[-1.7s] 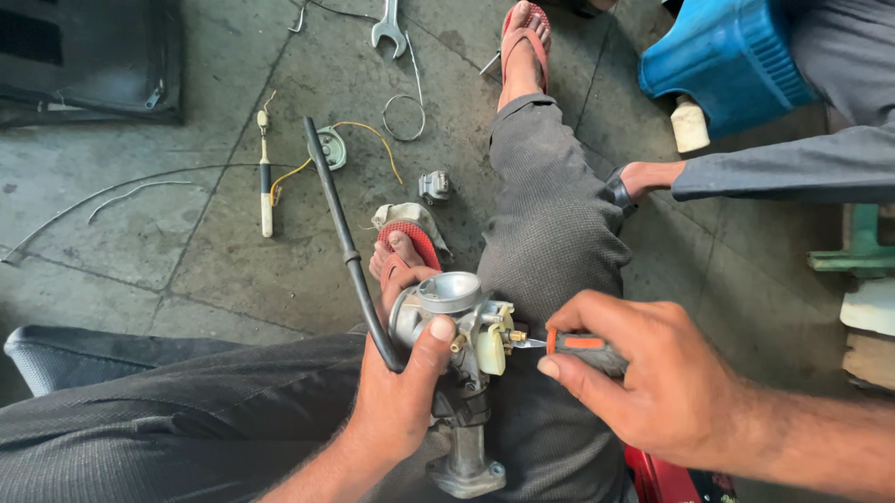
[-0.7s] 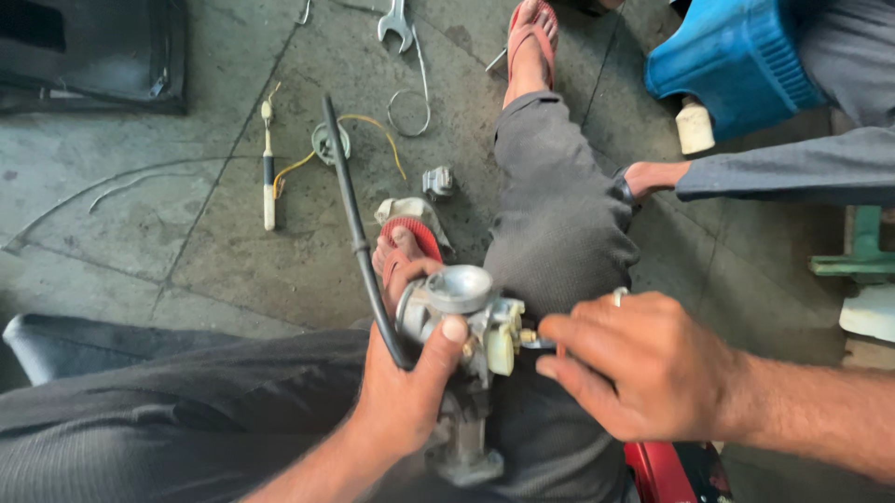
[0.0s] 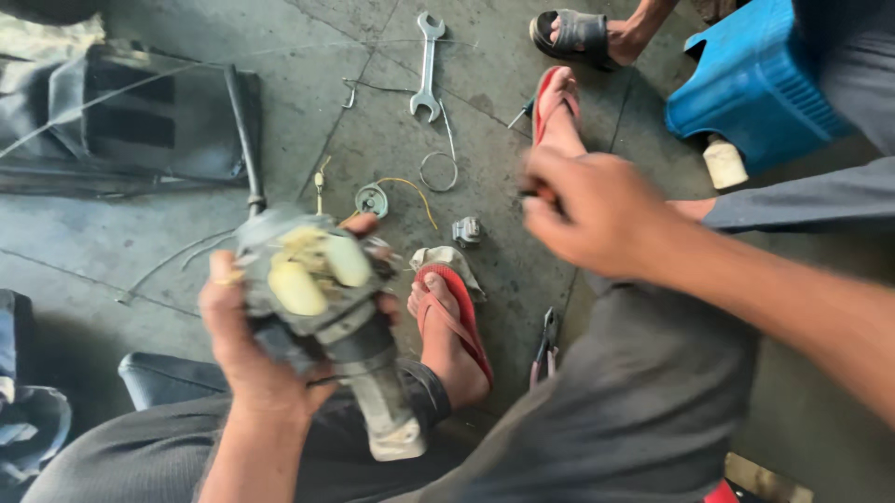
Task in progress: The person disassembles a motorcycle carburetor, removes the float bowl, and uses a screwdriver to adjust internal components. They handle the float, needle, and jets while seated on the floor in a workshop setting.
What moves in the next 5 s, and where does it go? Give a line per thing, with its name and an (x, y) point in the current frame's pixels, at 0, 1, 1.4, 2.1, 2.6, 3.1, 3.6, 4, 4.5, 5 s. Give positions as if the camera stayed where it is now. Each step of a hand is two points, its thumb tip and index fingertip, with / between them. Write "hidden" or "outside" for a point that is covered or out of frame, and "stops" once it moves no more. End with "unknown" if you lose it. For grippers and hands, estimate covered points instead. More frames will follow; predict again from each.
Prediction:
metal carburetor body with black hose: (329, 310) (341, 251) (340, 268) (327, 264) (379, 280) (365, 269) (313, 263) (254, 254) (274, 252) (269, 256)
stubby orange and black screwdriver: (545, 196) (511, 208) (413, 218) (337, 231) (370, 245) (345, 251) (421, 245) (442, 243) (455, 242) (455, 242)
metal float bowl: (467, 231) (467, 194) (408, 217) (357, 231) (380, 239) (358, 228) (289, 241) (204, 249) (234, 249) (233, 252)
round metal cap: (371, 201) (371, 201) (371, 201) (371, 201) (371, 201) (371, 201) (371, 201) (371, 201) (362, 196) (351, 193)
left hand: (211, 259)/(362, 230) (253, 225)/(321, 205) (261, 246)/(284, 204) (284, 253)/(277, 205) (293, 233)/(353, 224) (337, 250)/(284, 204) (213, 232)/(272, 201) (134, 234)/(210, 203) (165, 227)/(231, 206) (163, 230)/(232, 212)
right hand: (539, 213)/(542, 195) (508, 170)/(449, 171) (399, 263)/(404, 185) (344, 289)/(353, 186) (364, 287)/(364, 193) (353, 277)/(333, 188) (466, 180)/(468, 173) (442, 238)/(451, 227) (347, 207)/(361, 182) (355, 181)/(351, 187)

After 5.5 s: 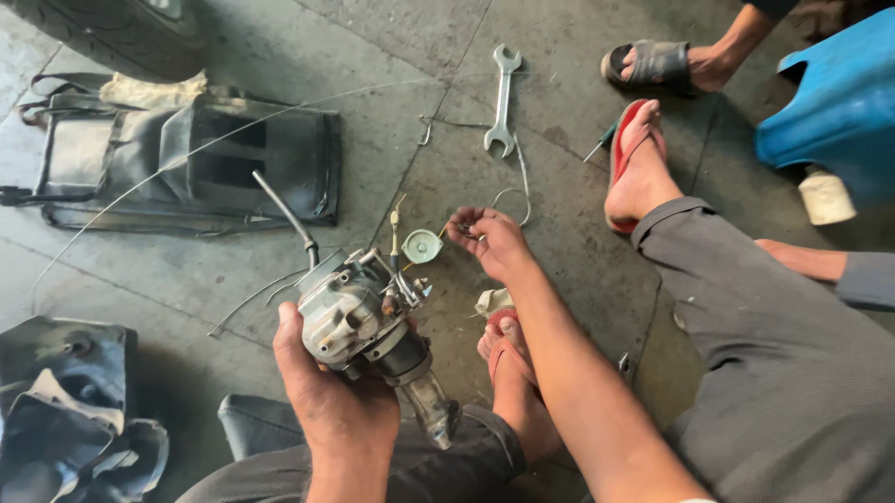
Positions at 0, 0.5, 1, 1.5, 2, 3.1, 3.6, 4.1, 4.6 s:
metal carburetor body with black hose: (372, 333) (378, 332) (413, 345) (438, 357) (441, 359) (456, 368) (454, 369) (447, 362) (484, 375)
metal float bowl: (337, 319) (350, 311) (405, 330) (430, 338) (433, 337) (458, 346) (444, 336) (436, 333) (493, 350)
small metal screws: (466, 231) (441, 228) hidden hidden hidden hidden (516, 314) (508, 300) hidden
left hand: (280, 311)/(335, 285) (292, 304)/(335, 278) (341, 309)/(367, 264) (370, 313)/(395, 273) (372, 315)/(399, 274) (403, 322)/(418, 285) (381, 317)/(419, 287) (373, 314)/(411, 282) (430, 317)/(460, 292)
right hand: (469, 226)/(457, 213) (455, 224)/(439, 210) (476, 201)/(462, 198) (492, 310)/(482, 300) (507, 309)/(480, 304) (487, 325)/(480, 312) (527, 314)/(491, 298) (521, 288)/(499, 287) (524, 296)/(499, 289)

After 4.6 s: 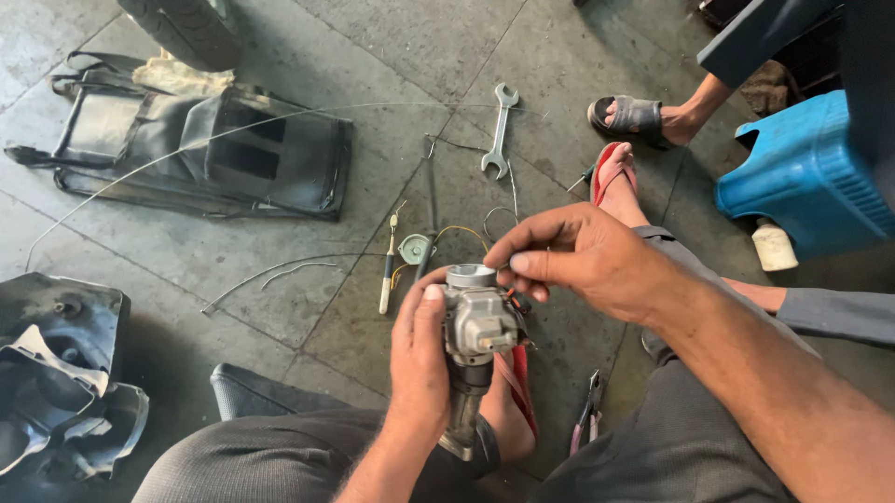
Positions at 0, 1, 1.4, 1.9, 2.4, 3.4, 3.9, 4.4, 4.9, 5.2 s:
metal carburetor body with black hose: (473, 347) (476, 365) (473, 365) (466, 344) (443, 328) (437, 329) (435, 326) (342, 294) (359, 296) (382, 299)
metal float bowl: (482, 324) (489, 341) (478, 325) (465, 303) (431, 286) (427, 286) (424, 284) (307, 258) (330, 260) (360, 263)
small metal screws: hidden hidden hidden hidden (513, 268) (502, 280) (525, 251) hidden hidden hidden
left hand: (430, 289)/(456, 274) (450, 300)/(465, 289) (441, 297)/(458, 285) (416, 284)/(451, 272) (382, 275)/(418, 262) (373, 275)/(412, 266) (371, 271)/(404, 257) (246, 263)/(299, 244) (271, 258)/(321, 244) (304, 256)/(347, 244)
right hand: (517, 267)/(495, 263) (482, 321)/(482, 311) (466, 315)/(473, 302) (517, 242)/(496, 243) (542, 257)/(497, 251) (513, 273)/(494, 273) (532, 238)/(517, 237) (432, 256)/(433, 248) (487, 236)/(468, 232) (498, 285)/(481, 291)

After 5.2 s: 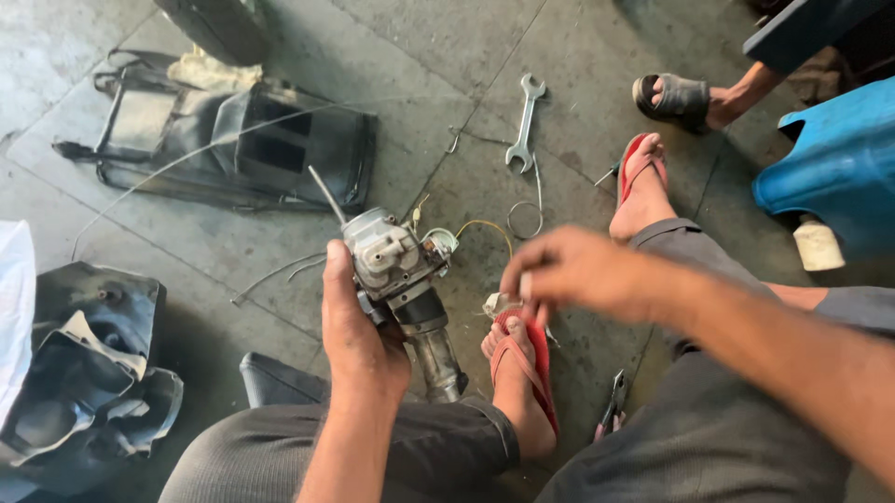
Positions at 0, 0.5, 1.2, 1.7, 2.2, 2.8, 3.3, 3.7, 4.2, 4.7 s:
metal carburetor body with black hose: (406, 293) (438, 301) (452, 307) (451, 310) (455, 313) (413, 316) (378, 318) (406, 312) (433, 279) (444, 284)
metal float bowl: (385, 257) (425, 260) (445, 262) (439, 265) (442, 271) (416, 278) (393, 284) (375, 289) (417, 261) (430, 253)
green-handled screwdriver: (610, 173) (610, 173) (610, 173) (610, 173) (610, 173) (610, 173) (610, 173) (610, 173) (618, 159) (590, 132)
left hand: (330, 249)/(371, 237) (371, 256)/(406, 243) (389, 271)/(406, 243) (383, 273)/(418, 253) (382, 275)/(417, 254) (376, 267)/(429, 253) (309, 272)/(361, 249) (330, 280)/(379, 256) (362, 243)/(391, 231) (383, 242)/(419, 235)
right hand: (524, 281)/(505, 287) (491, 291)/(486, 282) (482, 297)/(472, 282) (488, 316)/(463, 292) (497, 311)/(462, 291) (752, 368)/(755, 359) (613, 394)/(627, 384) (754, 195)/(751, 182) (584, 167)/(609, 146) (581, 150)/(592, 100)

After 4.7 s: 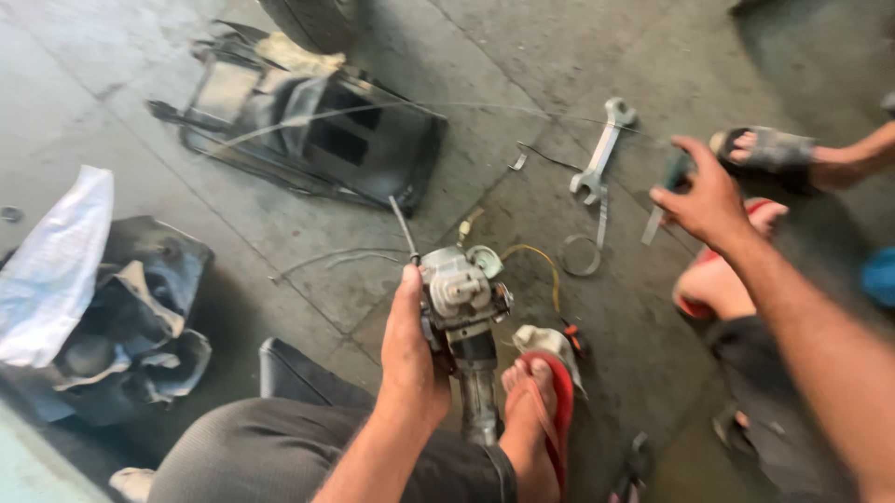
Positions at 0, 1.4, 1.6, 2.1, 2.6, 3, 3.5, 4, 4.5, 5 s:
metal carburetor body with black hose: (464, 328) (486, 386) (490, 390) (494, 391) (494, 390) (491, 391) (486, 393) stops
metal float bowl: (457, 291) (499, 336) (504, 338) (503, 340) (499, 339) (499, 341) (490, 348) (484, 343) stops
green-handled screwdriver: (671, 182) (549, 417) (558, 423) (548, 422) (535, 417) (525, 433) (487, 449) (505, 439) (498, 435) (514, 430)
left hand: (408, 271)/(450, 268) (455, 329)/(468, 299) (459, 332)/(469, 301) (451, 329)/(474, 308) (430, 327)/(468, 302) (428, 323)/(468, 304) (431, 317)/(461, 313) (424, 319)/(452, 311) (427, 321)/(460, 314) (422, 319)/(461, 310)
right hand: (657, 200)/(682, 147) (549, 429)/(583, 407) (557, 436)/(590, 412) (542, 448)/(544, 367) (533, 442)/(515, 351) (519, 462)/(503, 351) (496, 482)/(466, 409) (509, 474)/(476, 395) (500, 478)/(469, 402) (516, 463)/(483, 388)

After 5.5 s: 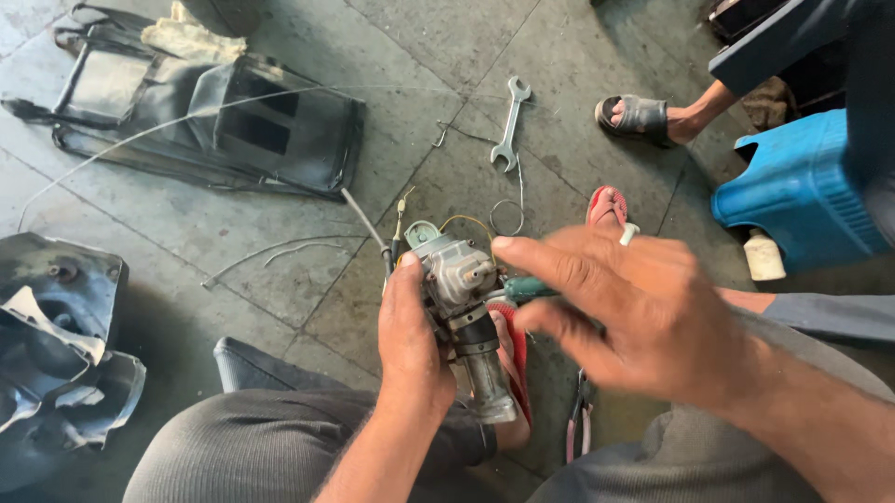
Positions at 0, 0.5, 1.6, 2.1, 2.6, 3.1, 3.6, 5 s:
metal carburetor body with black hose: (466, 313) (469, 315) (472, 319) (477, 323) (481, 325) (483, 326) (491, 334) (496, 340)
metal float bowl: (463, 274) (466, 275) (468, 279) (476, 284) (478, 286) (480, 287) (484, 298) (487, 302)
green-handled screwdriver: (524, 289) (532, 289) (526, 299) (513, 282) (500, 283) (504, 283) (522, 291) (515, 290)
left hand: (405, 261)/(433, 253) (407, 263)/(434, 253) (413, 263)/(445, 258) (420, 261)/(446, 252) (427, 261)/(457, 257) (430, 261)/(462, 260) (443, 268)/(469, 265) (452, 273)/(484, 271)
right hand: (536, 324)/(502, 255) (540, 330)/(506, 250) (543, 323)/(517, 258) (550, 299)/(547, 265) (540, 305)/(527, 274) (541, 302)/(529, 272) (530, 316)/(513, 253) (506, 314)/(492, 234)

